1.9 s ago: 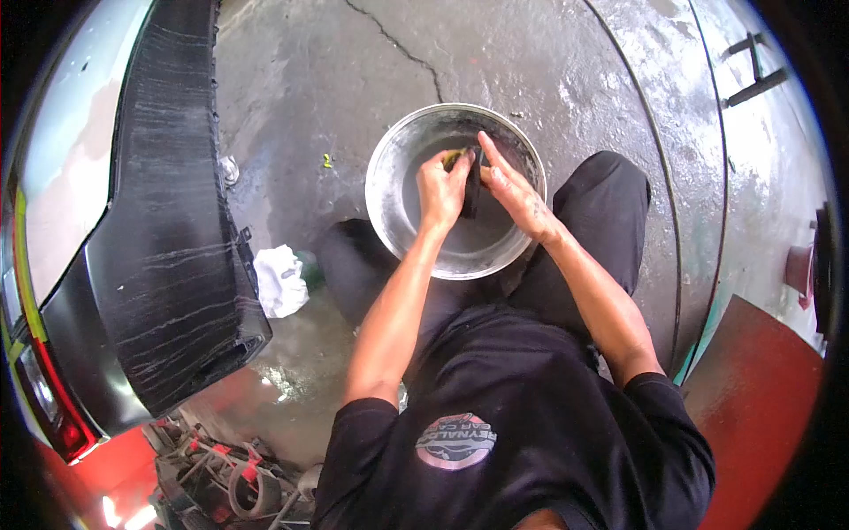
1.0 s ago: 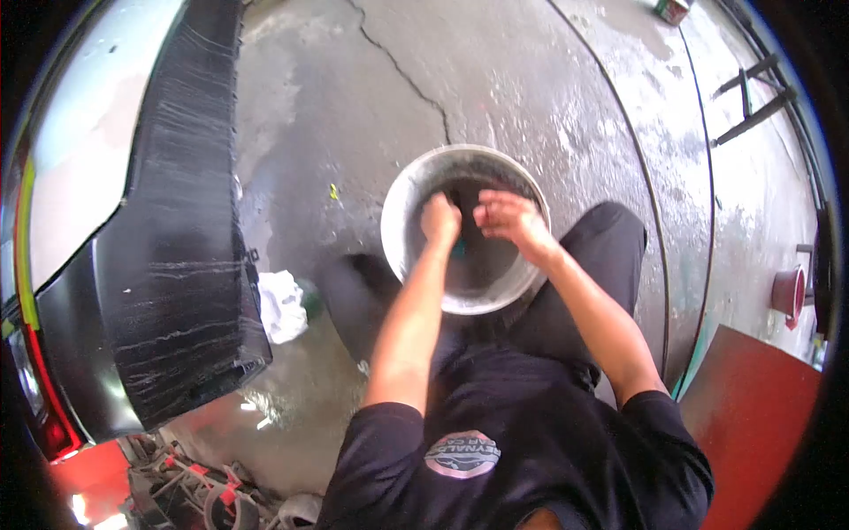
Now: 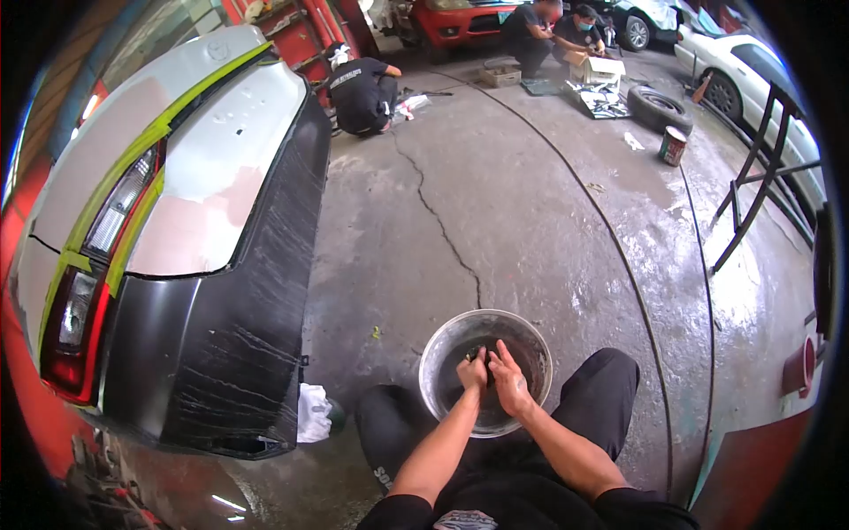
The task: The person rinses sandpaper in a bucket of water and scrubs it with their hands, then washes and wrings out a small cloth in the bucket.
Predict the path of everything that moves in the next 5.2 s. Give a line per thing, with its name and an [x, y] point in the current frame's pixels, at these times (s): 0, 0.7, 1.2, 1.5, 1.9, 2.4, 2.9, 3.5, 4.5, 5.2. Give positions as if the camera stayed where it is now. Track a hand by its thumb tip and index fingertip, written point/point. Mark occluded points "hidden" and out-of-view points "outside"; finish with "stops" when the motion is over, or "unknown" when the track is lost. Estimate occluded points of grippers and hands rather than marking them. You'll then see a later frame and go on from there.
black folded sandpaper: [483, 363] [492, 366] [485, 361] [506, 359] [484, 365] [477, 369] [487, 372] [501, 376] [457, 369] [457, 365]
left hand: [482, 348]/[484, 352] [496, 352]/[497, 352] [477, 341]/[489, 343] [506, 350]/[505, 343] [482, 345]/[487, 349] [475, 349]/[475, 351] [492, 354]/[495, 365] [509, 362]/[509, 361] [459, 353]/[469, 358] [458, 346]/[469, 350]
right hand: [493, 364]/[499, 344] [502, 345]/[507, 328] [554, 335]/[539, 320] [545, 338]/[530, 324] [549, 336]/[528, 323] [532, 346]/[523, 325] [486, 390]/[486, 351] [496, 417]/[506, 414] [521, 416]/[516, 405] [520, 403]/[510, 395]

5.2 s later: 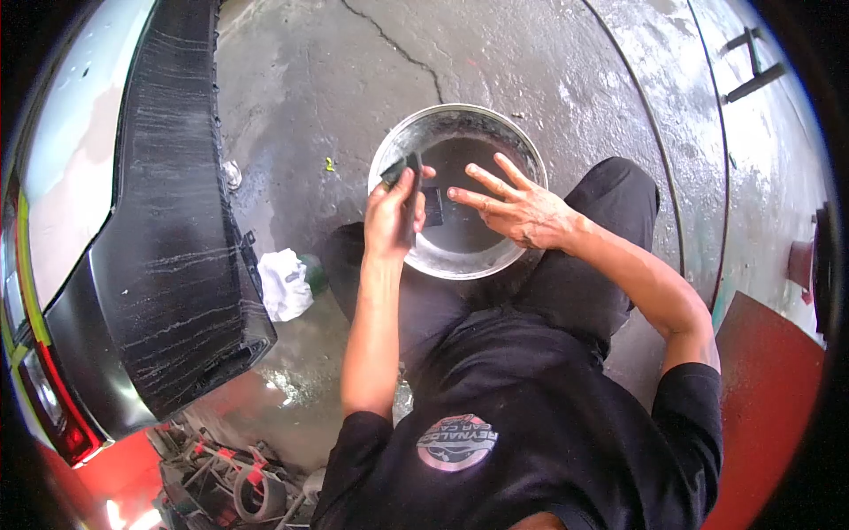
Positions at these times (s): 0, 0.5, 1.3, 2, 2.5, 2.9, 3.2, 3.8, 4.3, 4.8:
black folded sandpaper: [410, 193] [435, 218] [438, 215] [414, 201] [464, 217] [467, 218] [451, 218] [463, 226] [468, 239] [482, 220]
left hand: [404, 168]/[423, 169] [441, 185]/[444, 195] [433, 172]/[450, 180] [403, 166]/[423, 182] [453, 173]/[466, 185] [464, 182]/[465, 190] [454, 179]/[464, 197] [470, 189]/[480, 210] [480, 196]/[487, 209] [479, 182]/[485, 184]
right hand: [510, 231]/[494, 221] [501, 235]/[462, 224] [496, 209]/[446, 209] [485, 200]/[477, 144] [466, 199]/[469, 159] [477, 184]/[463, 136] [475, 197]/[465, 141] [483, 208]/[457, 166] [477, 207]/[432, 202] [485, 177]/[454, 145]

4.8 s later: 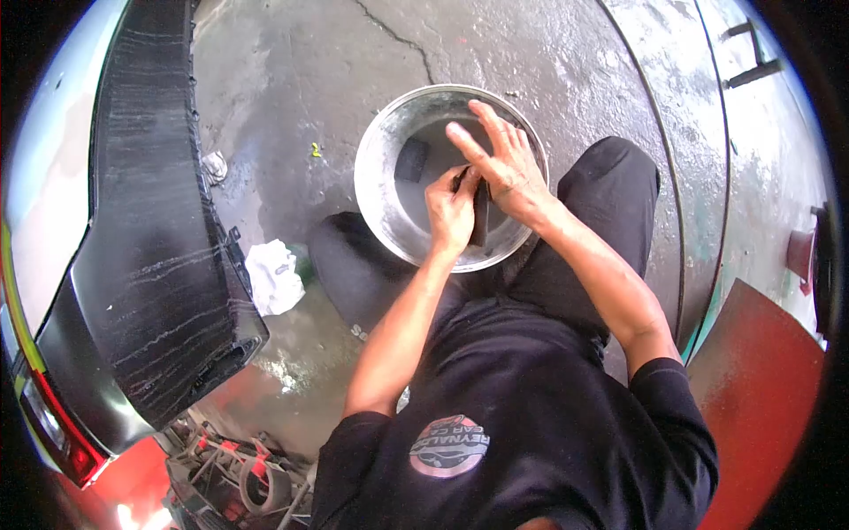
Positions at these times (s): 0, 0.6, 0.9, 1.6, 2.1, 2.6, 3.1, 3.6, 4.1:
black folded sandpaper: [478, 208] [483, 214] [450, 225] [458, 223] [418, 208] [439, 204] [429, 177] [452, 177] [463, 167]
left hand: [474, 168]/[480, 169] [474, 174]/[477, 179] [469, 196]/[465, 200] [467, 194]/[460, 198] [435, 166]/[446, 175] [439, 171]/[449, 187] [416, 166]/[390, 145] [434, 159]/[438, 149] [458, 161]/[464, 157]
right hand: [480, 163]/[447, 129] [477, 169]/[452, 126] [458, 205]/[411, 208] [457, 202]/[413, 200] [455, 179]/[440, 129] [462, 185]/[436, 148] [455, 177]/[450, 159] [463, 167]/[456, 133] [471, 164]/[471, 162]

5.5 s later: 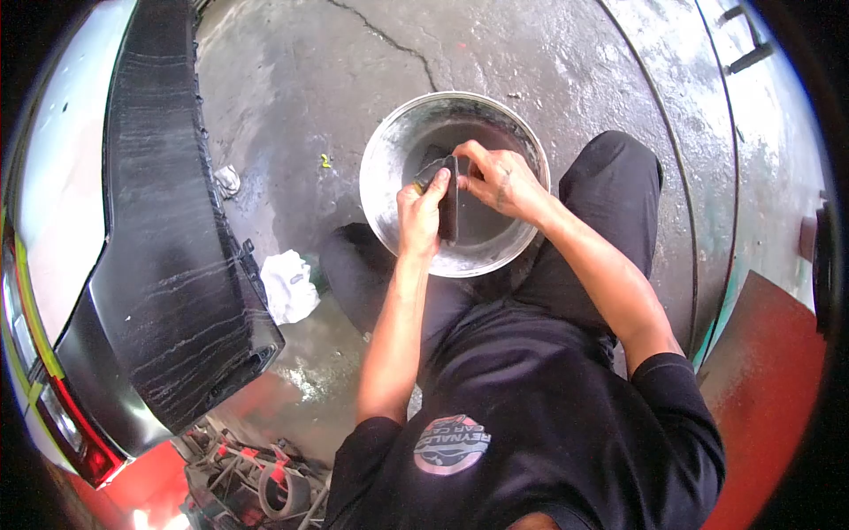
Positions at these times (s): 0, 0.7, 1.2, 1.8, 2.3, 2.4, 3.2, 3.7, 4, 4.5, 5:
black folded sandpaper: [447, 196] [449, 218] [464, 227] [477, 214] [437, 214] [461, 225] [458, 224] [407, 203] [438, 213] [432, 209] [429, 206]
left hand: [441, 170]/[453, 175] [449, 183]/[461, 188] [465, 196]/[468, 198] [468, 181]/[468, 183] [449, 186]/[453, 199] [464, 191]/[465, 195] [459, 194]/[460, 197] [400, 170]/[422, 180] [422, 184]/[436, 177] [415, 184]/[419, 179] [397, 177]/[410, 179]
right hand: [455, 181]/[463, 158] [471, 190]/[439, 155] [468, 185]/[425, 163] [469, 171]/[440, 134] [456, 180]/[427, 146] [460, 183]/[420, 166] [461, 188]/[419, 155] [445, 200]/[442, 129] [442, 185]/[453, 117] [445, 172]/[446, 175] [501, 106]/[436, 133]

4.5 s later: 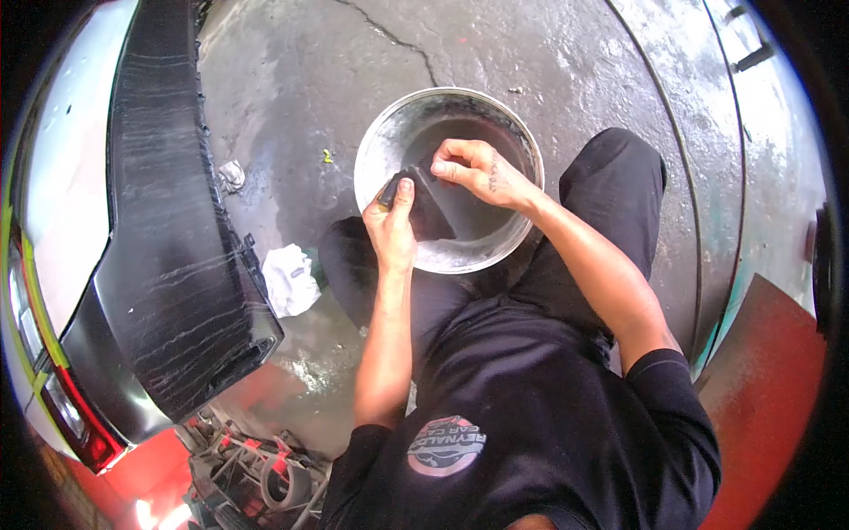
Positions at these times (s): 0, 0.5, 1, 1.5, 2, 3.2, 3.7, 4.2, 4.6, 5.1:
black folded sandpaper: [423, 205] [420, 203] [432, 198] [455, 190] [385, 174] [427, 183] [465, 185] [441, 158] [469, 142] [444, 171]
left hand: [405, 181]/[410, 175] [387, 174]/[401, 176] [401, 169]/[413, 165] [441, 160]/[438, 151] [362, 146]/[381, 143] [414, 163]/[406, 155] [454, 187]/[458, 182] [414, 146]/[447, 149] [366, 149]/[413, 127] [343, 158]/[393, 116]
right hand: [435, 168]/[437, 172] [491, 101]/[426, 129] [523, 87]/[445, 94] [496, 110]/[441, 118] [462, 190]/[429, 176] [464, 205]/[464, 206] [470, 191]/[471, 182] [438, 171]/[443, 129] [463, 129]/[475, 109] [431, 166]/[439, 155]

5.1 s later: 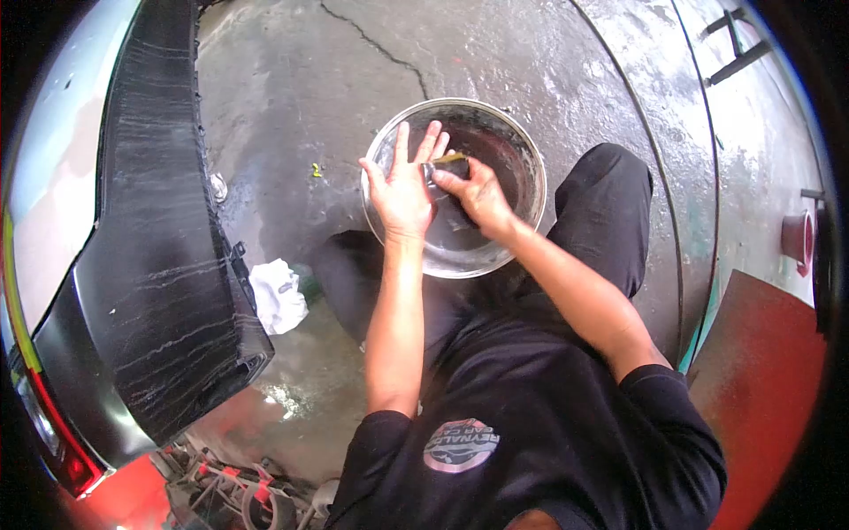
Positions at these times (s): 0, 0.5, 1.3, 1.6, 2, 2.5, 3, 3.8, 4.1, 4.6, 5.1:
black folded sandpaper: [450, 179] [455, 164] [461, 190] [443, 187] [430, 202] [495, 179] [462, 202] [468, 202] [491, 175] [465, 187] [458, 186]
left hand: [357, 158]/[404, 122] [355, 169]/[408, 131] [371, 168]/[425, 134] [388, 167]/[429, 140] [398, 164]/[424, 141] [454, 182]/[384, 142] [429, 194]/[418, 140] [441, 196]/[460, 153] [457, 202]/[467, 170] [479, 222]/[467, 226] [481, 224]/[469, 230]
right hand: [439, 173]/[444, 165] [446, 145]/[460, 140] [447, 174]/[448, 163] [432, 176]/[441, 163] [409, 191]/[416, 186] [478, 165]/[477, 158] [443, 198]/[452, 179] [447, 187]/[459, 168] [474, 158]/[477, 146] [449, 182]/[456, 164] [445, 187]/[457, 169]

